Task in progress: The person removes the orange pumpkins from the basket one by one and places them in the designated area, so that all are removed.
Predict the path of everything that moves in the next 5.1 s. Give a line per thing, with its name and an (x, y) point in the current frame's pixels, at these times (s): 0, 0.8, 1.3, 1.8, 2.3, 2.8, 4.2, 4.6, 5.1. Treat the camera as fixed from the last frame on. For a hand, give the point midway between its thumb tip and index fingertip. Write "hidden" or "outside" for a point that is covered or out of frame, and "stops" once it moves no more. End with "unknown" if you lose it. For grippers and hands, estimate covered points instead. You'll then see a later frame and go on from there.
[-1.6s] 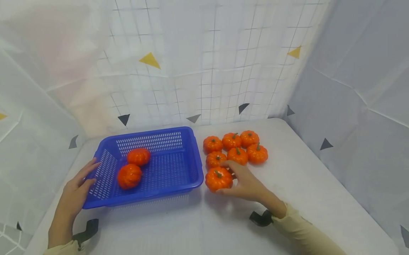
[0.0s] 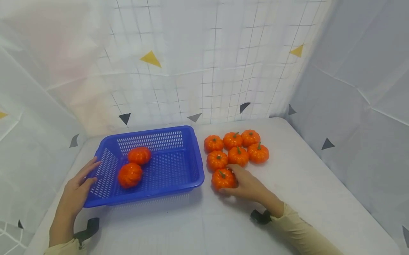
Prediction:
small orange pumpkin: (139, 156) (139, 156) (139, 156) (139, 156) (137, 156) (136, 159) (159, 160) (153, 162) (153, 156)
right hand: (228, 180) (200, 154) (166, 143) (145, 149) (137, 154) (139, 160) (160, 159) (155, 164) (153, 159)

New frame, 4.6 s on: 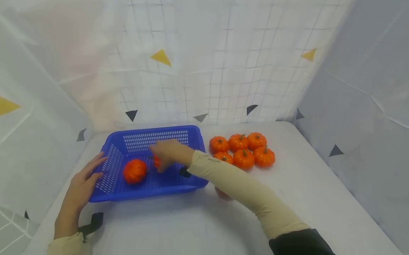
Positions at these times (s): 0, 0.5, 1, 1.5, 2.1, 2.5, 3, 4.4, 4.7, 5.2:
small orange pumpkin: (158, 161) (159, 155) (168, 153) (177, 154) (192, 153) (199, 155) (213, 157) (246, 167) (248, 169) (251, 171)
right hand: (160, 162) (159, 157) (167, 154) (175, 154) (189, 153) (197, 154) (211, 157) (244, 166) (248, 168) (250, 169)

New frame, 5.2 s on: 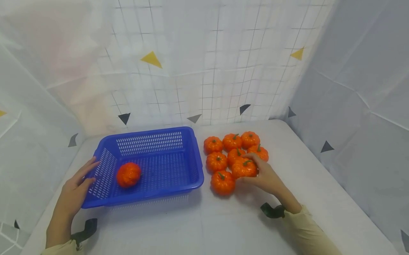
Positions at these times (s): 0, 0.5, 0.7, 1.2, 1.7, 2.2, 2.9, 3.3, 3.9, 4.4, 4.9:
small orange pumpkin: (245, 169) (247, 172) (248, 174) (248, 177) (247, 178) (245, 174) stops
right hand: (245, 168) (248, 171) (249, 173) (249, 178) (249, 177) (230, 158) (169, 156) (150, 157) (138, 166) (137, 167) (136, 170)

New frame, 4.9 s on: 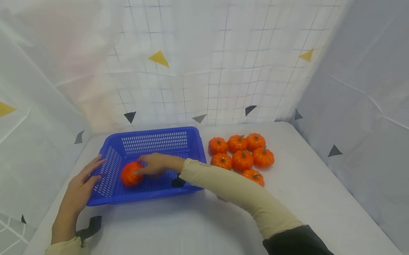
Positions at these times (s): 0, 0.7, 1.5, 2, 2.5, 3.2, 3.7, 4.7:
small orange pumpkin: (132, 174) (131, 176) (137, 182) (140, 177) (141, 171) (148, 166) (165, 158) (206, 153)
right hand: (140, 169) (135, 172) (135, 173) (140, 172) (141, 169) (149, 166) (166, 158) (209, 151)

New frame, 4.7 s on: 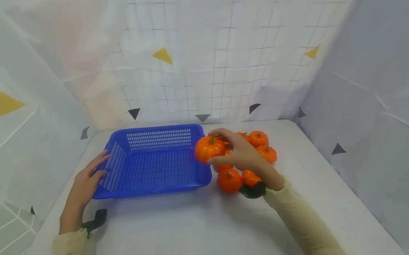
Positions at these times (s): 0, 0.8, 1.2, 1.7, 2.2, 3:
small orange pumpkin: (210, 150) (244, 144) (266, 151) (276, 164) (276, 172) (276, 173)
right hand: (213, 147) (247, 142) (269, 148) (279, 161) (279, 171) (277, 173)

